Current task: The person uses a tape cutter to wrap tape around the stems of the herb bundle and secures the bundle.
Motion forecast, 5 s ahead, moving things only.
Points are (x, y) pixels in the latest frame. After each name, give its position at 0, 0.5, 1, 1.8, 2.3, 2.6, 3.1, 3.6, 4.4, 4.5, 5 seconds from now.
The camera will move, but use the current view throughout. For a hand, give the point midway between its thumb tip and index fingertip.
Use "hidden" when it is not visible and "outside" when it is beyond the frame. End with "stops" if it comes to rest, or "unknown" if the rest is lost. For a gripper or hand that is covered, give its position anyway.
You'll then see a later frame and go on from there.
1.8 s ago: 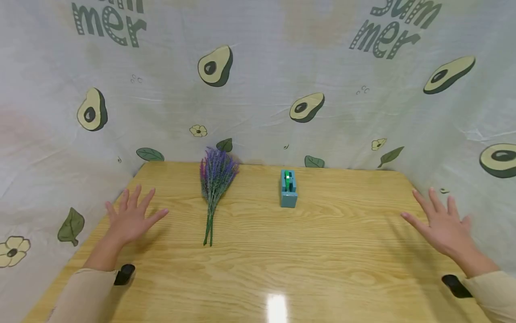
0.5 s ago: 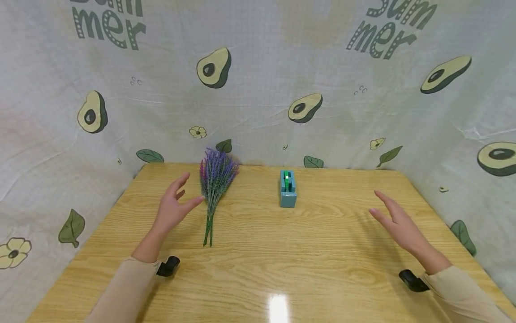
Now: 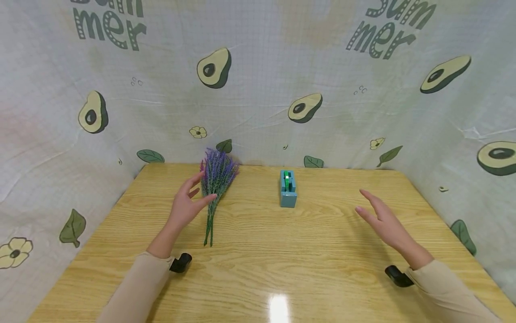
left hand: (208, 184) (222, 185) (237, 186) (255, 189) (267, 191) (272, 193) (281, 195) (289, 196) stops
right hand: (363, 200) (350, 198) (337, 198) (320, 199) (312, 198) (306, 197) (300, 195) (293, 192) (288, 192) stops

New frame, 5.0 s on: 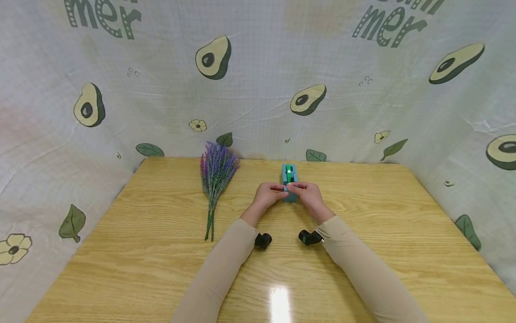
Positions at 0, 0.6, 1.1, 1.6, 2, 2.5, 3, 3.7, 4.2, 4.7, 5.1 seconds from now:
strip of clear tape: hidden hidden hidden hidden (292, 197) (293, 201) (292, 203) (294, 203) (294, 205) (292, 210) (290, 213)
left hand: (289, 192) (289, 192) (289, 192) (290, 192) (289, 193) (290, 193) (289, 191) (289, 186) (288, 183) (287, 182) (283, 182)
right hand: (289, 187) (293, 186) (294, 192) (292, 199) (293, 203) (295, 212) (296, 216) (300, 224) (299, 233) (294, 242) (292, 248)

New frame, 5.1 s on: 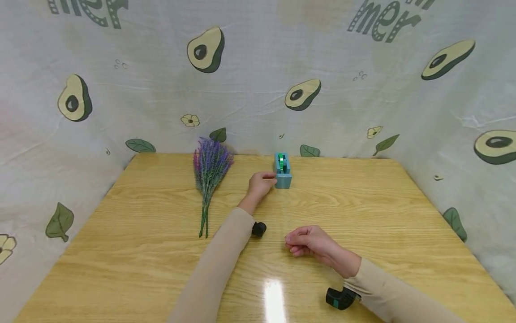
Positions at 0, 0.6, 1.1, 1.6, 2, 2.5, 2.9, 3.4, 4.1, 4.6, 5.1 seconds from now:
purple lavender bundle: (210, 177) (210, 177) (210, 177) (210, 177) (209, 177) (204, 176) (201, 176) (215, 186) (223, 202) (230, 214) (260, 218)
strip of clear tape: (285, 209) (286, 210) (288, 211) (287, 212) (287, 212) (287, 212) (287, 211) (288, 205) (293, 191) (294, 185) (293, 183)
left hand: (277, 178) (255, 178) (213, 181) (198, 197) (205, 209) unknown
right hand: (288, 244) (289, 244) (291, 243) (292, 245) (291, 245) (290, 245) (291, 243) (296, 229) (302, 205) (304, 194) (302, 188)

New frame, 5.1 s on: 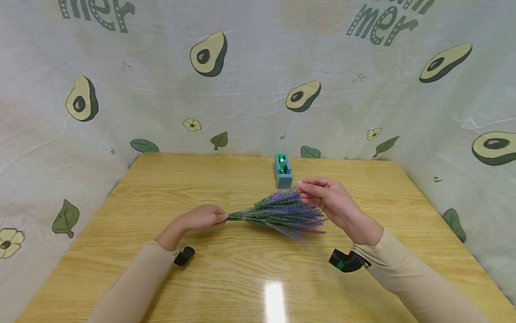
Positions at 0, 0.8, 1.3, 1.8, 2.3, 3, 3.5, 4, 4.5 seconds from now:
purple lavender bundle: (261, 214) (311, 215) (317, 210) (322, 205) (322, 203) (326, 223) (328, 230) stops
strip of clear tape: (293, 180) (289, 182) (288, 185) (284, 196) (281, 209) (280, 226) (282, 232) (285, 231) (287, 232)
left hand: (221, 223) (278, 218) (277, 223) (279, 213) (279, 210) (279, 227) (281, 232) stops
right hand: (302, 186) (294, 191) (292, 195) (286, 206) (282, 220) (291, 229) (293, 239) stops

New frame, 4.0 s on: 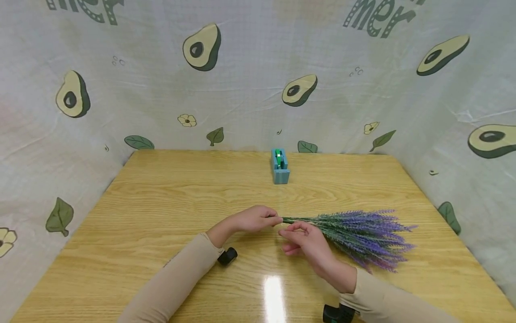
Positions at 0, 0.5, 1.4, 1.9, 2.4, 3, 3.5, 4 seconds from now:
purple lavender bundle: (327, 227) (327, 226) (329, 227) (330, 226) (329, 225) (328, 223) (328, 218) (328, 212)
left hand: (278, 227) (280, 229) (279, 229) (285, 219) (286, 224) (284, 215) (286, 217) (282, 205)
right hand: (285, 235) (286, 236) (298, 226) (301, 226) (299, 225) (298, 221) (298, 219) (299, 214)

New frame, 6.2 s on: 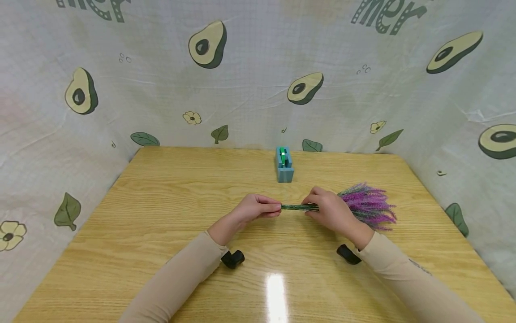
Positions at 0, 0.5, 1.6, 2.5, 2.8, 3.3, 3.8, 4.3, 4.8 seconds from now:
purple lavender bundle: (327, 208) (327, 213) (330, 202) (333, 199) (332, 199) (330, 201) (328, 199) (326, 192) (329, 193)
left hand: (281, 208) (280, 209) (280, 206) (283, 203) (284, 203) (283, 201) (283, 199) (282, 196) (279, 194)
right hand: (306, 213) (308, 215) (311, 207) (310, 205) (310, 204) (308, 205) (307, 203) (308, 199) (310, 195)

